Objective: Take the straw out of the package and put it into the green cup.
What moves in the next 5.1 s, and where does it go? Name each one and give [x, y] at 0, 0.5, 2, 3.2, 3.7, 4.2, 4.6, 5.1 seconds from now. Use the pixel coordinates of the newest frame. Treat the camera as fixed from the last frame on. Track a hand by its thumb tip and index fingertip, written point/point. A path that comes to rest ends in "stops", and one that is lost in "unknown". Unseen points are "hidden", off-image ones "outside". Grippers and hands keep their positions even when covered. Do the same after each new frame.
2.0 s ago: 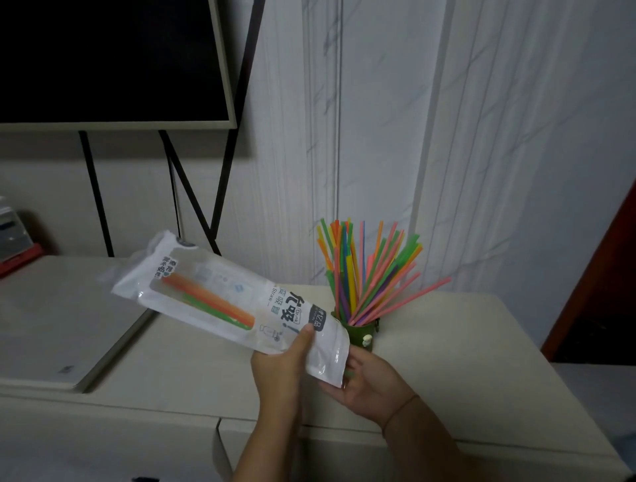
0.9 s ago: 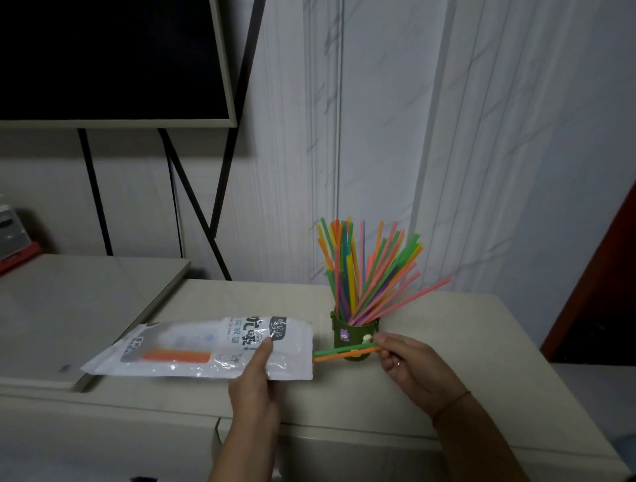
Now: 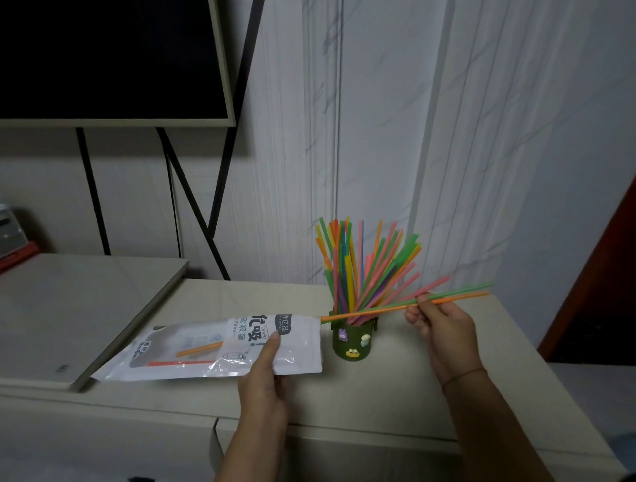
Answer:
white plastic straw package: [217, 348] [204, 353] [216, 326] [223, 324] [208, 328] [200, 341] [214, 339] [209, 346]
green and orange straws: [383, 309] [415, 302] [399, 298] stops
red and orange straws: [243, 350] [232, 353] [249, 347] [265, 347] [278, 354] [310, 348] [328, 345] [356, 334]
left hand: [282, 335]/[264, 327] [271, 337]/[252, 329] [297, 335]/[278, 325] [310, 346]/[289, 331] [296, 343]/[278, 333] [285, 343]/[266, 333] [298, 345]/[283, 338] [290, 345]/[286, 341]
right hand: [420, 294]/[416, 294] [440, 286]/[435, 289] [341, 353]/[325, 358] [326, 349]/[319, 347] [344, 361]/[339, 359] [368, 339]/[370, 339] [342, 341]/[340, 336] [371, 323]/[365, 323]

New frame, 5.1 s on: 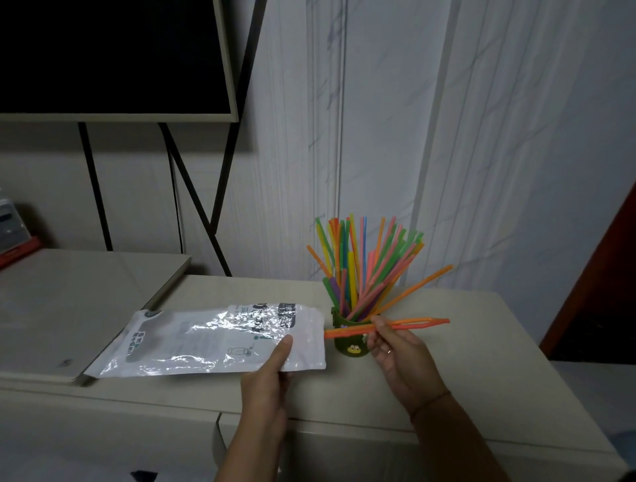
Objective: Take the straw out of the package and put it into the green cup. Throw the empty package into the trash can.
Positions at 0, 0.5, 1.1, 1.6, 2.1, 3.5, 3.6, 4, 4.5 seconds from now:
white plastic straw package: [213, 341] [216, 342] [224, 342] [228, 341] [251, 339] [311, 420] [314, 443] [329, 421] [494, 406]
red and orange straws: [360, 330] [442, 301] [401, 283] [398, 288] [393, 293] stops
left hand: [293, 340]/[289, 336] [294, 341]/[283, 335] [299, 342]/[287, 336] [301, 342]/[287, 331] [308, 359]/[302, 338] [265, 409]/[280, 398] [264, 398]/[283, 395] [293, 408]/[304, 392] [455, 416]/[448, 390]
right hand: [374, 319]/[368, 319] [406, 296]/[402, 292] [368, 307]/[364, 313] [380, 295]/[379, 305] [365, 332]/[374, 333] [340, 378]/[324, 372] [345, 380]/[331, 382] [373, 341]/[350, 345] [527, 391]/[513, 381]

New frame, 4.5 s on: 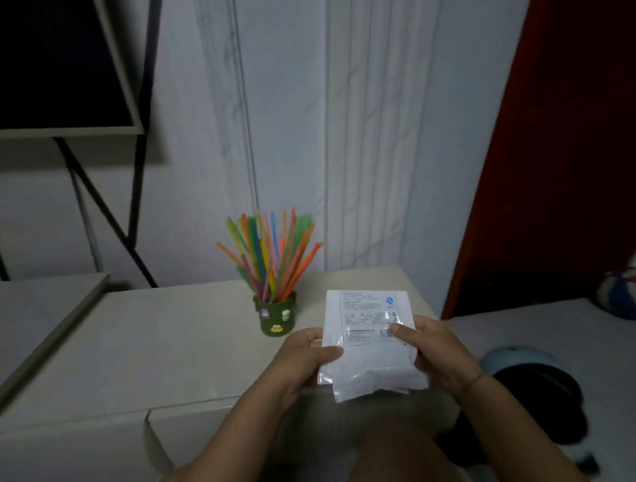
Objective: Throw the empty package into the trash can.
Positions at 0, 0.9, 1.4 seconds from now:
white plastic straw package: [371, 340] [550, 411] [513, 402]
left hand: [343, 353]/[341, 338] [511, 343]/[504, 336] [507, 343]/[503, 337]
right hand: [389, 323]/[383, 319] [577, 414]/[577, 419] [529, 403]/[532, 410]

